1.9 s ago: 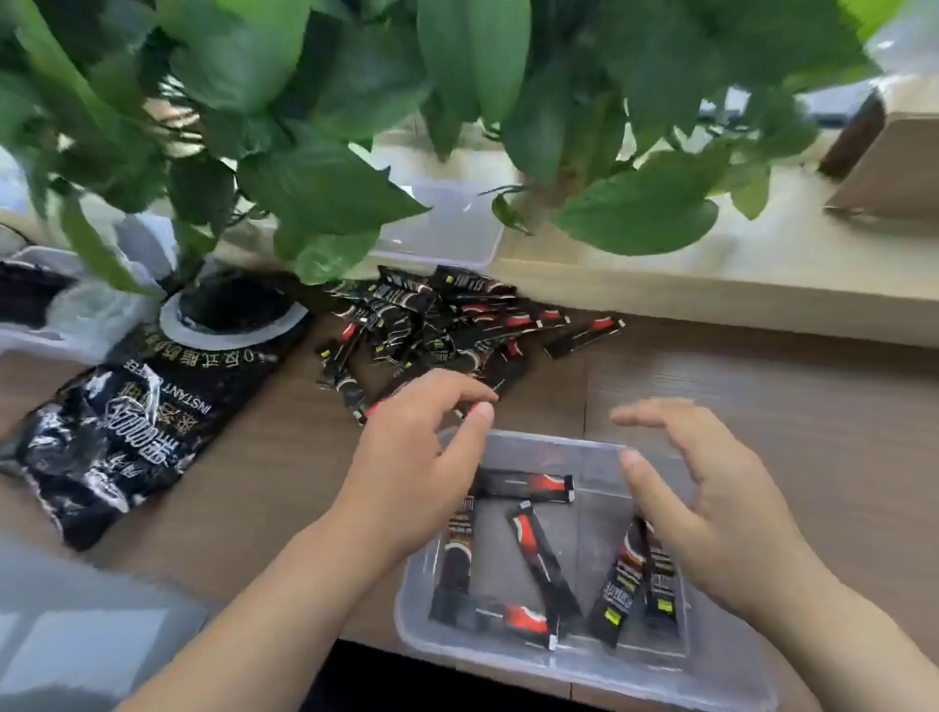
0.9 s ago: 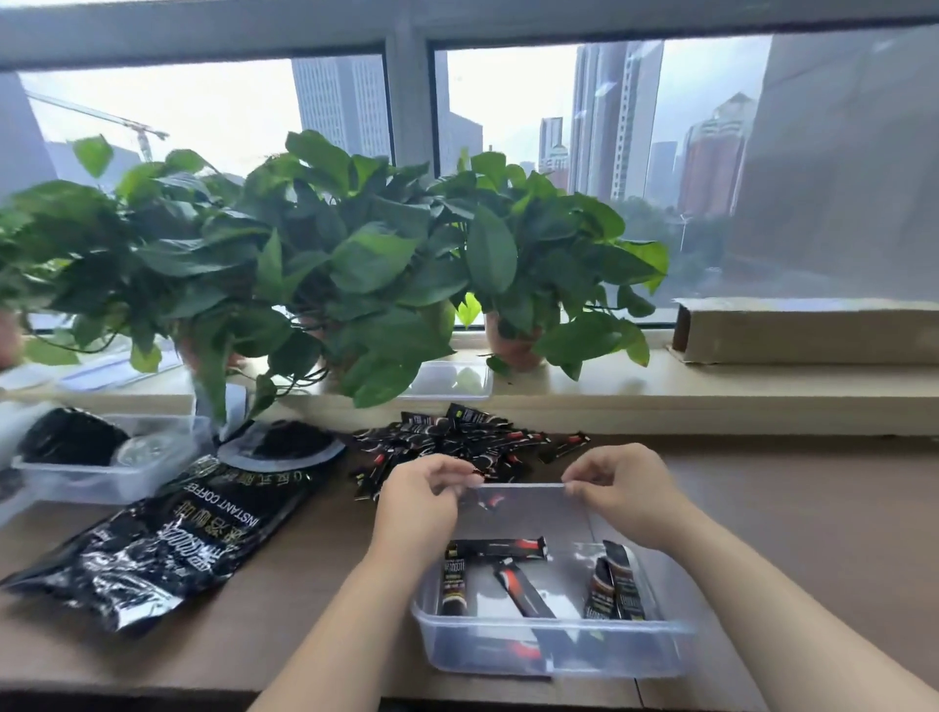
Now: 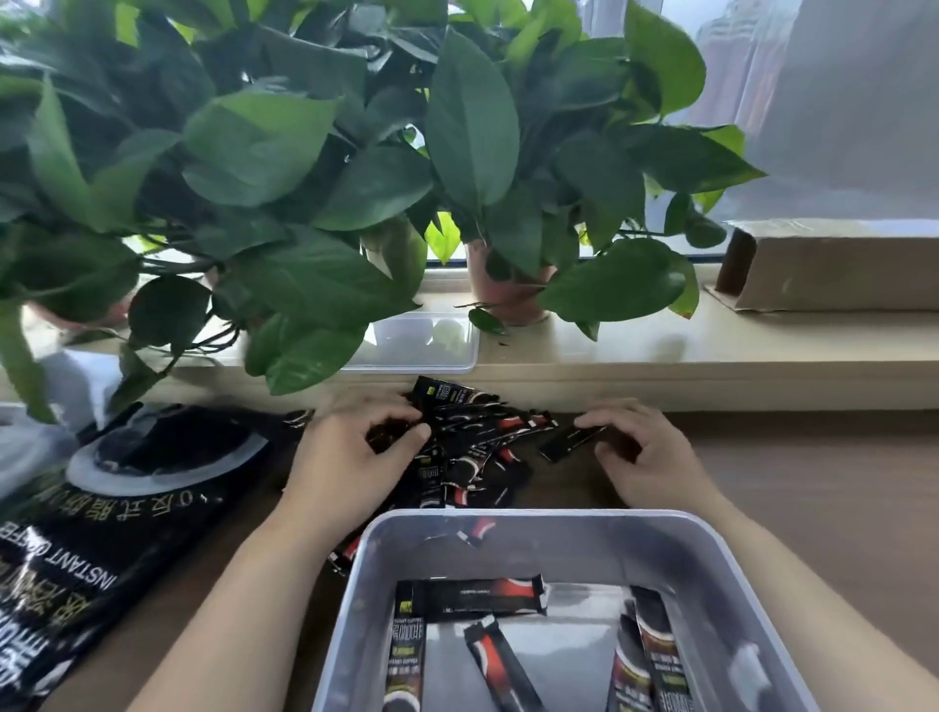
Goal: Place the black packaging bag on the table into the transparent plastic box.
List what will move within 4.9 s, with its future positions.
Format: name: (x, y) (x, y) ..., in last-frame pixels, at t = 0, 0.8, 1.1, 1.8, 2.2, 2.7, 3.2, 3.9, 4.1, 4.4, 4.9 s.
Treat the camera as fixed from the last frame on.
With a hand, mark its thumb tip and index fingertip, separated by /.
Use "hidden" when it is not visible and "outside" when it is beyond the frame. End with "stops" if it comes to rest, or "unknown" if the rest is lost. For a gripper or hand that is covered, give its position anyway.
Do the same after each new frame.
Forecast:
transparent plastic box: (555, 646) (555, 646) (555, 646) (555, 646) (555, 646) (555, 646) (519, 654) (498, 667) (548, 658) (560, 658) (560, 658)
bunch of black coffee sachets: hidden (388, 428) (414, 405) (499, 563) (446, 605) (446, 678) (433, 693) (533, 671) stops
bunch of black coffee sachets: (572, 439) (582, 448) (584, 455) (576, 458) (570, 455) (562, 462) (556, 462) (540, 461) (541, 462) (545, 443) (649, 419)
left hand: (425, 430)/(425, 417) (392, 421)/(399, 404) (396, 401)/(396, 394) (488, 554)/(509, 505) (477, 509)/(491, 452) (447, 684)/(430, 631) outside/(423, 643) (430, 544)/(451, 549) (473, 515)/(482, 516) (398, 426)/(397, 463) (404, 536)/(406, 514)
right hand: (605, 448)/(575, 425) (574, 456)/(572, 441) (572, 460)/(570, 447) (572, 469)/(573, 447) (570, 467)/(568, 445) (568, 502)/(556, 452) (550, 487)/(548, 460) (560, 484)/(558, 458) (566, 487)/(562, 464) (586, 461)/(590, 446) (670, 430)/(652, 406)

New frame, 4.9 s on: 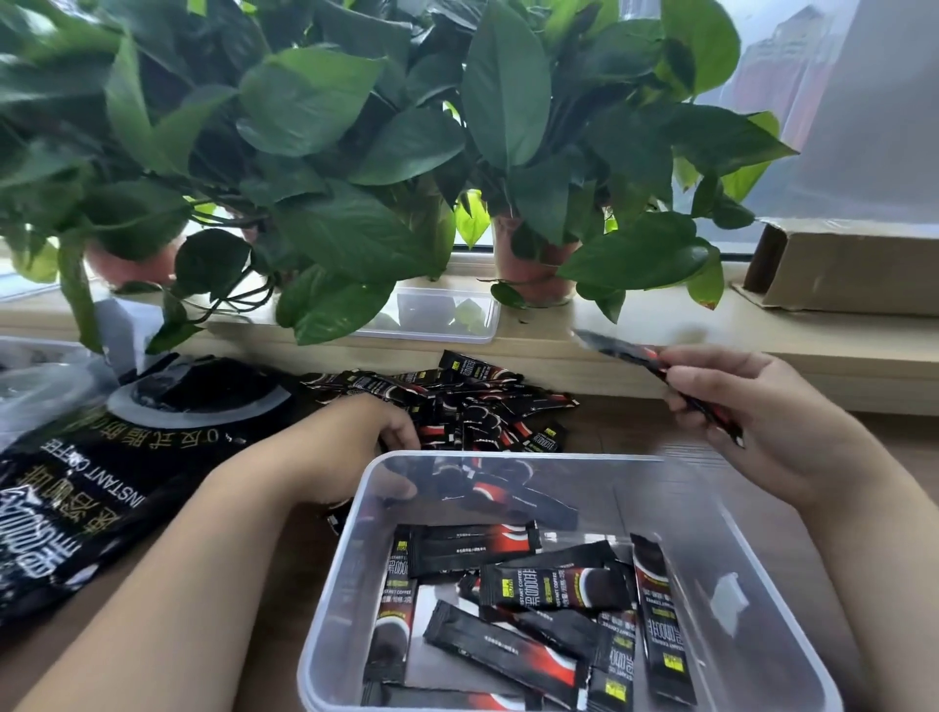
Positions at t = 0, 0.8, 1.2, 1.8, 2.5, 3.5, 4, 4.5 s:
bunch of black coffee sachets: (660, 379) (505, 591) (505, 591) (505, 591) (505, 591) (505, 591) (505, 591) hidden
bunch of black coffee sachets: hidden hidden (421, 426) (432, 361) (538, 665) stops
bunch of black coffee sachets: hidden hidden hidden hidden hidden (406, 398) (461, 379) (495, 587)
bunch of black coffee sachets: hidden hidden hidden hidden hidden (592, 427) (613, 401) (623, 416)
left hand: (413, 487)/(416, 466) (432, 501)/(420, 486) (426, 458)/(427, 448) (429, 358)/(421, 334) (427, 471)/(406, 413) (411, 401)/(407, 391) (431, 364)/(417, 348) (405, 387)/(399, 400)
right hand: (680, 381)/(664, 366) (621, 402)/(612, 384) (546, 481)/(528, 408) (554, 441)/(552, 407) (561, 436)/(555, 407) (585, 432)/(584, 423) (595, 408)/(596, 396) (593, 419)/(588, 414)

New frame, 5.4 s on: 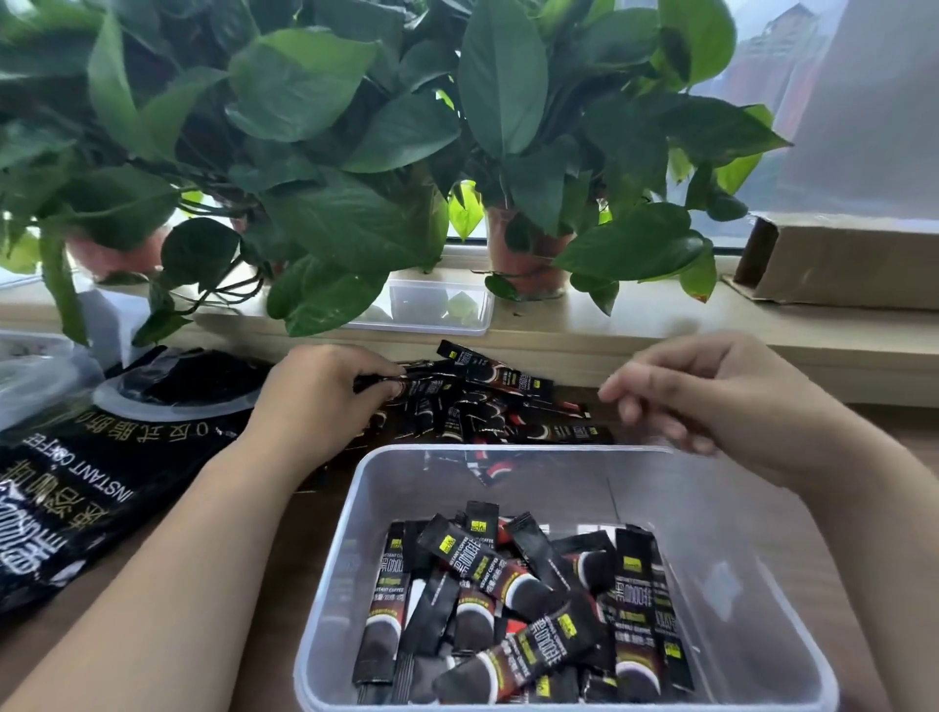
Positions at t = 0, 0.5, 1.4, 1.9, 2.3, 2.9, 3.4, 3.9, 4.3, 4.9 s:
transparent plastic box: (555, 590) (555, 590) (555, 590) (577, 606) (594, 581) (594, 581) (589, 628) (643, 557) (658, 541) (658, 541)
bunch of black coffee sachets: (396, 379) (410, 347) (576, 587) (576, 587) (576, 587) (576, 587) hidden hidden hidden hidden
bunch of black coffee sachets: hidden hidden hidden (568, 401) (611, 390) (651, 437) (566, 559) stops
bunch of black coffee sachets: hidden hidden hidden hidden hidden hidden (373, 417) (351, 439) (363, 427) (418, 421)
left hand: (394, 380)/(401, 368) (408, 340)/(404, 315) (472, 409)/(482, 400) (480, 459)/(490, 457) (387, 404)/(398, 398) (355, 466)/(385, 418) (387, 425)/(396, 399) (362, 455)/(359, 419) (380, 434)/(375, 399) (417, 427)/(430, 407)
right hand: (630, 376)/(606, 400) (558, 453)/(555, 406) (573, 429)/(570, 412) (599, 405)/(589, 401) (621, 382)/(608, 381) (691, 392)/(640, 399) (542, 594)/(525, 458) (557, 508)/(554, 424) (511, 383)/(504, 374) (483, 416)/(466, 376)

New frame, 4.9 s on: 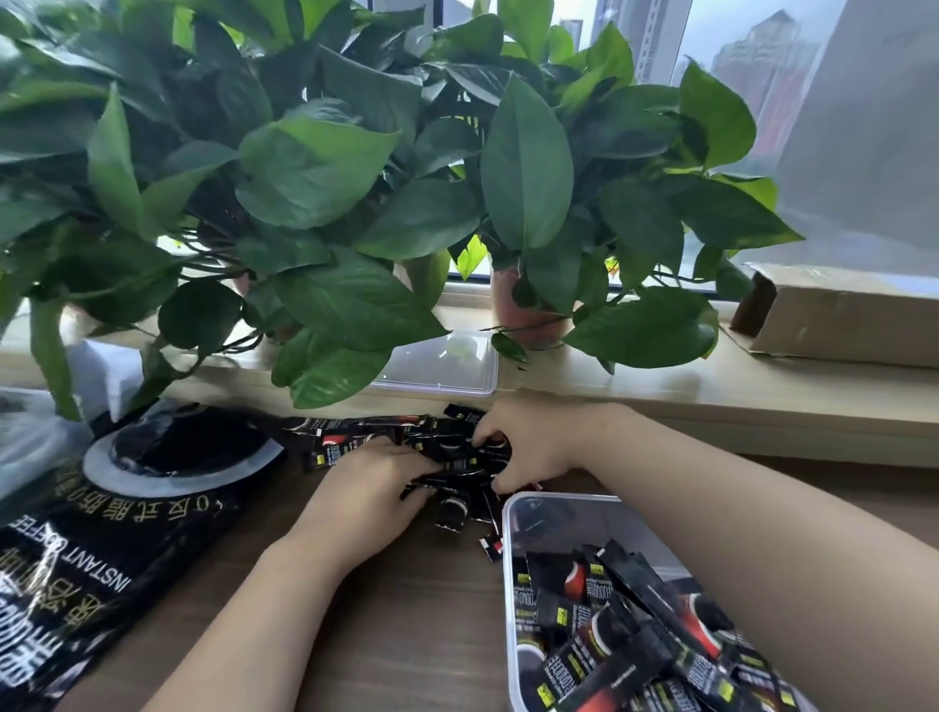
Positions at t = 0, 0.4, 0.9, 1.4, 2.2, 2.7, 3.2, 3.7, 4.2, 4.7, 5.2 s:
bunch of black coffee sachets: (484, 448) (511, 423) (640, 565) (593, 652) (593, 652) (593, 652) (593, 652) hidden hidden hidden hidden
bunch of black coffee sachets: (423, 482) (411, 483) (462, 417) (456, 403) (583, 577) stops
bunch of black coffee sachets: hidden hidden hidden hidden hidden (534, 466) (527, 444) outside stops
bunch of black coffee sachets: hidden hidden hidden hidden hidden hidden (446, 455) (436, 411) (619, 628) (634, 650) (634, 650)
bunch of black coffee sachets: hidden hidden hidden hidden hidden hidden hidden hidden hidden (368, 492) (397, 476)
left hand: (424, 494)/(437, 472) (418, 482)/(421, 467) (414, 423)/(417, 409) (425, 392)/(414, 377) (456, 517)/(505, 502) (454, 496)/(467, 492) (414, 452)/(429, 444) (388, 405)/(391, 397) (508, 495)/(515, 494) (385, 553)/(382, 459) (388, 499)/(404, 461)
right hand: (492, 485)/(472, 436) (511, 401)/(506, 401) (654, 513)/(638, 484) (747, 532)/(724, 502) (574, 475)/(557, 459) (540, 516)/(556, 473) (559, 441)/(580, 443) (629, 593)/(633, 563) (690, 452)/(680, 458) (505, 477)/(511, 436) (517, 462)/(542, 448)

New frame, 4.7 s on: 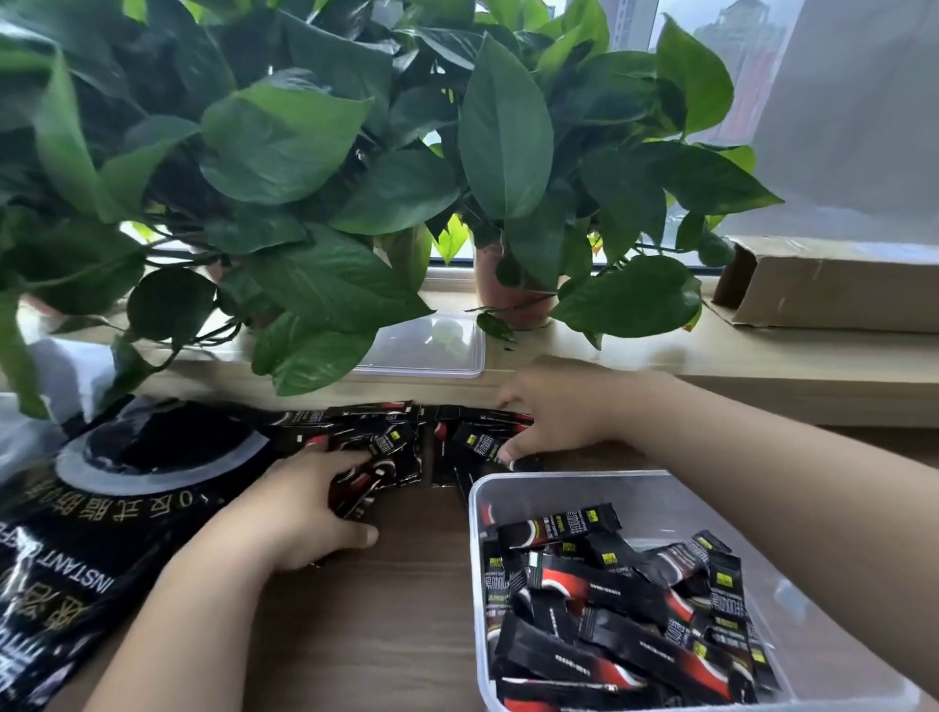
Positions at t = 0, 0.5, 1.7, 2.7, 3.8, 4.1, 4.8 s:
bunch of black coffee sachets: hidden (492, 435) (623, 618) (623, 618) (623, 618) (623, 618) hidden
bunch of black coffee sachets: (359, 482) (389, 464) (546, 492) (546, 571) hidden hidden hidden
black coffee sachet: hidden hidden hidden (503, 443) (727, 670) stops
bunch of black coffee sachets: hidden hidden hidden (421, 432) (454, 441) (554, 449) (655, 595)
left hand: (379, 538)/(372, 446) (380, 485)/(395, 446) (524, 493)/(543, 445) (408, 451)/(406, 435) (452, 412)/(469, 411) (393, 400)/(414, 385) (412, 474)/(405, 427)
right hand: (497, 455)/(502, 415) (509, 442)/(533, 426) (697, 481)/(680, 463) (526, 448)/(540, 439) (453, 469)/(469, 486) (530, 482)/(556, 510) (449, 450)/(438, 409)

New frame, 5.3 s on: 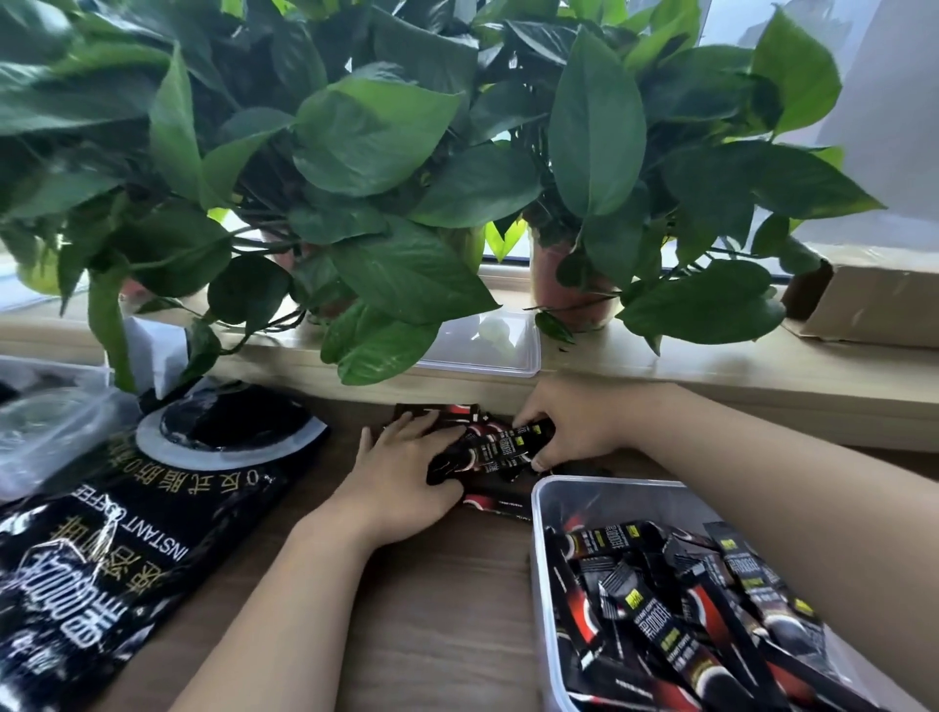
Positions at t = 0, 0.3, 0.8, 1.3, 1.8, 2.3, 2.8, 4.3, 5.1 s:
black coffee sachet: (499, 445) (500, 450) (511, 421) (671, 626) hidden hidden hidden hidden hidden
bunch of black coffee sachets: hidden hidden (446, 417) (539, 393) (793, 607) (757, 631) stops
bunch of black coffee sachets: hidden hidden hidden (515, 486) (515, 486) (515, 486) (480, 468) (472, 476) (470, 484)
black coffee sachet: hidden hidden hidden hidden hidden hidden (519, 442) (534, 449) (572, 409)
left hand: (459, 477)/(468, 419) (465, 466)/(468, 442) (454, 414)/(453, 413) (486, 401)/(486, 400) (796, 613)/(766, 585) (482, 477)/(468, 424) (501, 491)/(482, 426) (451, 488)/(461, 480) (479, 507)/(474, 466)
right hand: (527, 461)/(512, 428) (520, 467)/(535, 430) (545, 418)/(552, 413) (859, 517)/(855, 517) outside (667, 468)/(654, 466) (526, 467)/(557, 448) (525, 450)/(564, 444) (604, 423)/(610, 408)

